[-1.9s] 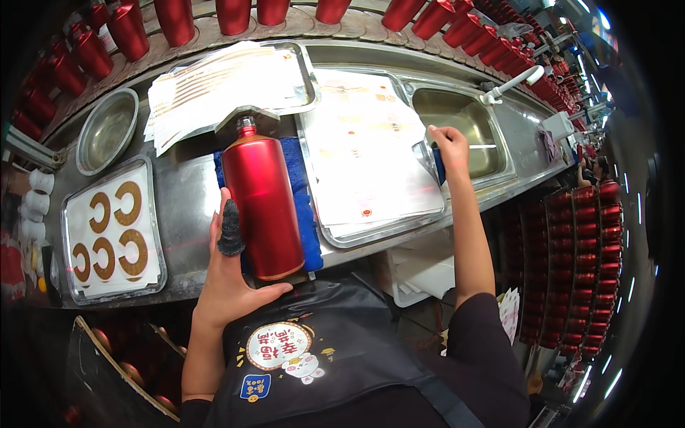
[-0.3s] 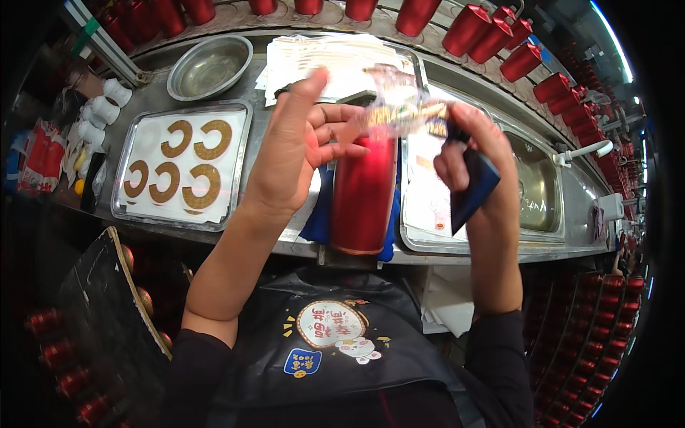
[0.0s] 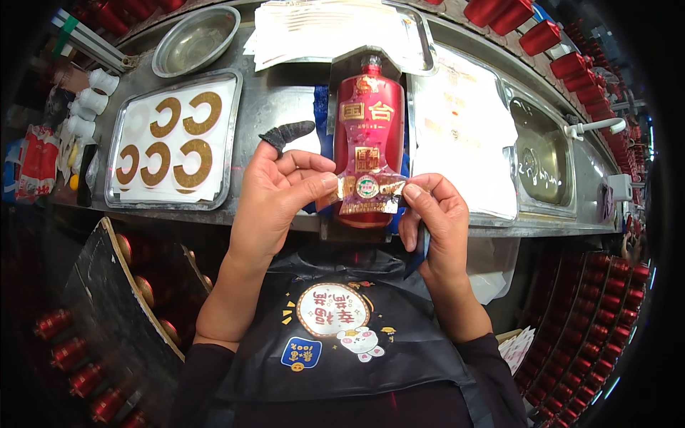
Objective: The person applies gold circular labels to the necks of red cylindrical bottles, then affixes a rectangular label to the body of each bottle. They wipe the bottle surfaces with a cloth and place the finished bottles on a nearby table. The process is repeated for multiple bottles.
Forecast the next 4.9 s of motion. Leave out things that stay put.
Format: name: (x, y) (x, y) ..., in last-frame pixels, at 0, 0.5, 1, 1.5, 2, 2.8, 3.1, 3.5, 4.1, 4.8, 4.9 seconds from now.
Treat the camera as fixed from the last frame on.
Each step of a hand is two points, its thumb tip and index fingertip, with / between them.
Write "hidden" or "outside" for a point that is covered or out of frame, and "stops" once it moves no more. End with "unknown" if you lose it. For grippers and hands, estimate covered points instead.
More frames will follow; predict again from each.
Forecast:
left hand: (329, 173)/(304, 145) (323, 169)/(303, 119) (354, 211)/(352, 117) (360, 200)/(359, 112) (360, 211)/(335, 114) (365, 207)/(363, 130) (353, 195)/(349, 116) (340, 190)/(325, 106) (338, 191)/(315, 112) (341, 194)/(319, 108) (344, 197)/(321, 104)
right hand: (411, 187)/(406, 185) (411, 192)/(410, 184) (374, 211)/(380, 140) (374, 202)/(379, 133) (387, 203)/(392, 138) (377, 198)/(381, 130) (390, 189)/(393, 127) (386, 202)/(389, 131) (383, 207)/(392, 130) (385, 203)/(390, 127) (388, 202)/(392, 127)

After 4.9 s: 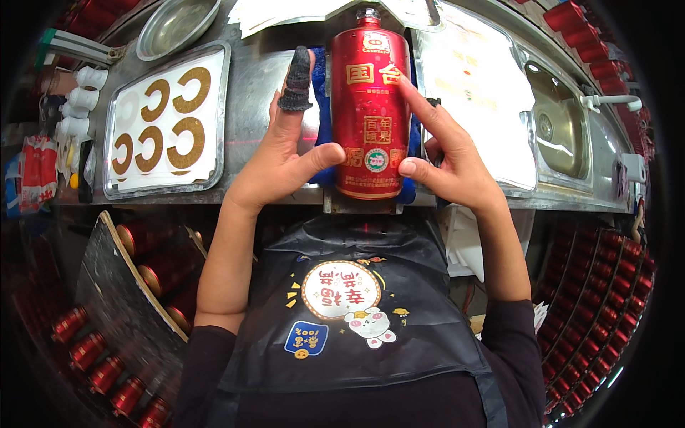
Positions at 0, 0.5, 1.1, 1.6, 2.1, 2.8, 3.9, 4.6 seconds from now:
blue squeegee card: hidden hidden hidden hidden hidden hidden (455, 142) (424, 55)
left hand: (346, 166)/(315, 65) (359, 184)/(334, 70) (377, 184)/(367, 87) (376, 184)/(367, 81) unknown
right hand: (397, 170)/(398, 86) (397, 175)/(396, 90) (389, 161)/(390, 75) (382, 154)/(386, 68) (384, 165)/(384, 85) (394, 145)/(394, 75) (452, 151)/(461, 119) (392, 29)/(388, 5)

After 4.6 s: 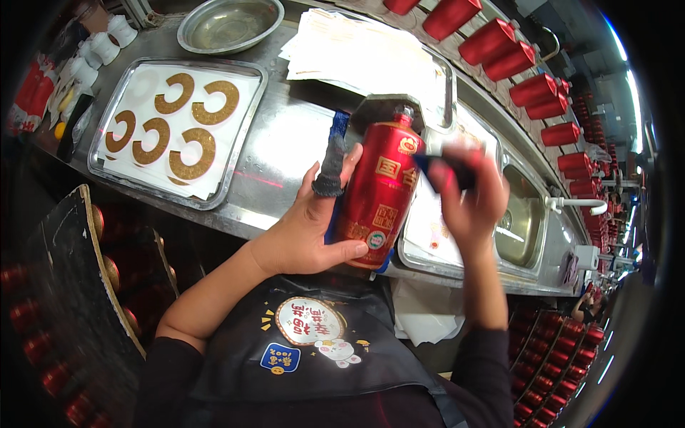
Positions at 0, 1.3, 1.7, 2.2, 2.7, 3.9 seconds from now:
clear body label with gold lettering: (390, 197) (384, 194) (373, 190) (351, 185) (373, 190) (400, 200)
blue squeegee card: (441, 170) (384, 229) (434, 214) (407, 251) (422, 237) (337, 252)
left hand: (360, 250)/(355, 154) (312, 243)/(327, 145) (362, 266)/(370, 175) (352, 263)/(345, 171) (347, 255)/(350, 168) (355, 246)/(344, 195)
right hand: (425, 139)/(433, 123) (363, 274)/(362, 273) (425, 208)/(429, 206) (399, 247)/(405, 248) (424, 221)/(426, 225) (350, 263)/(346, 244)

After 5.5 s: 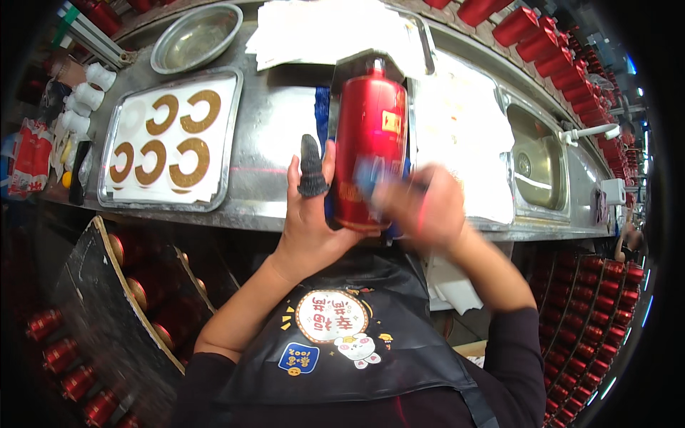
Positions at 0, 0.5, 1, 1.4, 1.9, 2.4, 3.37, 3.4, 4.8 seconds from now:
red cylindrical bottle: (370, 148) (368, 151) (367, 150) (376, 149) (371, 151) (366, 148) hidden hidden outside
clear body label with gold lettering: (390, 152) (375, 155) (363, 155) (363, 151) (363, 163) (351, 155) hidden hidden outside
blue squeegee card: (375, 179) (423, 92) (377, 247) (417, 201) (378, 108) (440, 176) hidden hidden hidden
left hand: (376, 234)/(333, 152) (362, 232)/(342, 155) (362, 239)/(346, 141) (363, 232)/(347, 131) (331, 122)/(329, 92) (336, 48)/(332, 71) unknown
right hand: (392, 162)/(389, 157) (402, 153)/(406, 146) (387, 230)/(390, 228) (416, 192)/(424, 194) (377, 110)/(393, 106) (449, 161)/(449, 149) (229, 353)/(139, 366) (221, 349)/(133, 361) (247, 177)/(203, 155)

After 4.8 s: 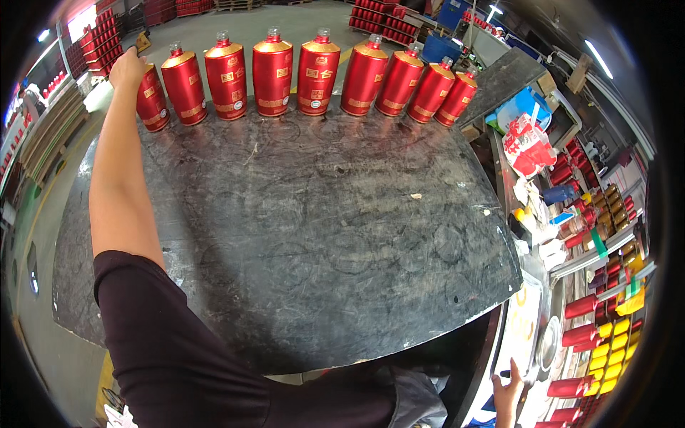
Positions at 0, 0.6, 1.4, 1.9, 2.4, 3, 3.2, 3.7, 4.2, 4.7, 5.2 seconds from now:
red cylindrical bottle: hidden hidden (591, 378) (570, 379) (564, 380) (543, 408) (537, 417) (526, 412) (535, 410) (543, 412) (544, 413)
gold C-shaped neck label: (527, 325) (527, 325) (527, 325) (527, 325) (527, 325) (527, 325) (527, 325) (517, 320) (514, 287) (536, 315) (537, 415)
left hand: (143, 57)/(134, 55) (135, 65)/(130, 47) (572, 341)/(586, 321) (569, 387)/(582, 365) (581, 349)/(571, 357) (523, 411)/(537, 388) (506, 427)/(528, 406) (514, 309)/(522, 290) (514, 280)/(519, 260) (542, 308)/(541, 299) (541, 410)/(551, 396)
right hand: (494, 381)/(512, 359) (487, 392)/(506, 373) outside outside outside (506, 407)/(525, 410) (502, 413)/(519, 414) (490, 423)/(507, 414) (492, 423)/(516, 419) (498, 416)/(527, 409) outside/(498, 420)

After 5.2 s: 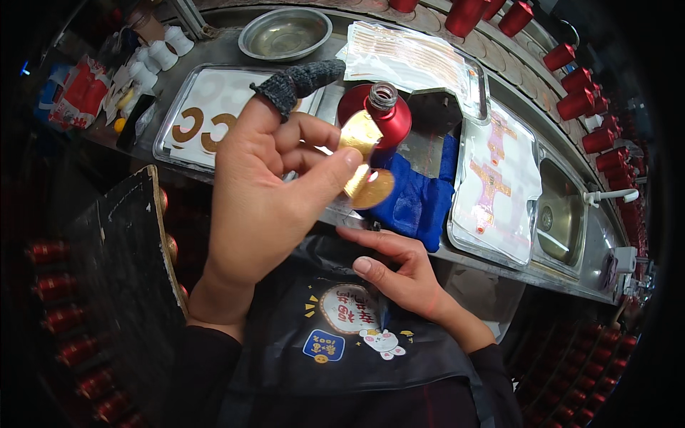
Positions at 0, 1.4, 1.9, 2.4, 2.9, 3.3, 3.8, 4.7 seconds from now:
red cylindrical bottle: (377, 123) (366, 117) (367, 114) stops
gold C-shaped neck label: (364, 160) (385, 128) (382, 127) (378, 125) stops
left hand: (347, 151)/(322, 100) (366, 136)/(345, 97) (370, 140)/(344, 96) (366, 138)/(342, 95) (365, 129)/(346, 95) (364, 129)/(345, 93) (385, 141)/(353, 96) (383, 146)/(355, 101)
right hand: (367, 258)/(360, 216) (402, 128)/(421, 81) (396, 133)/(415, 81) (401, 118)/(409, 76) (393, 127)/(411, 75) (397, 122)/(411, 73) (391, 129)/(410, 74) (389, 131)/(408, 74)

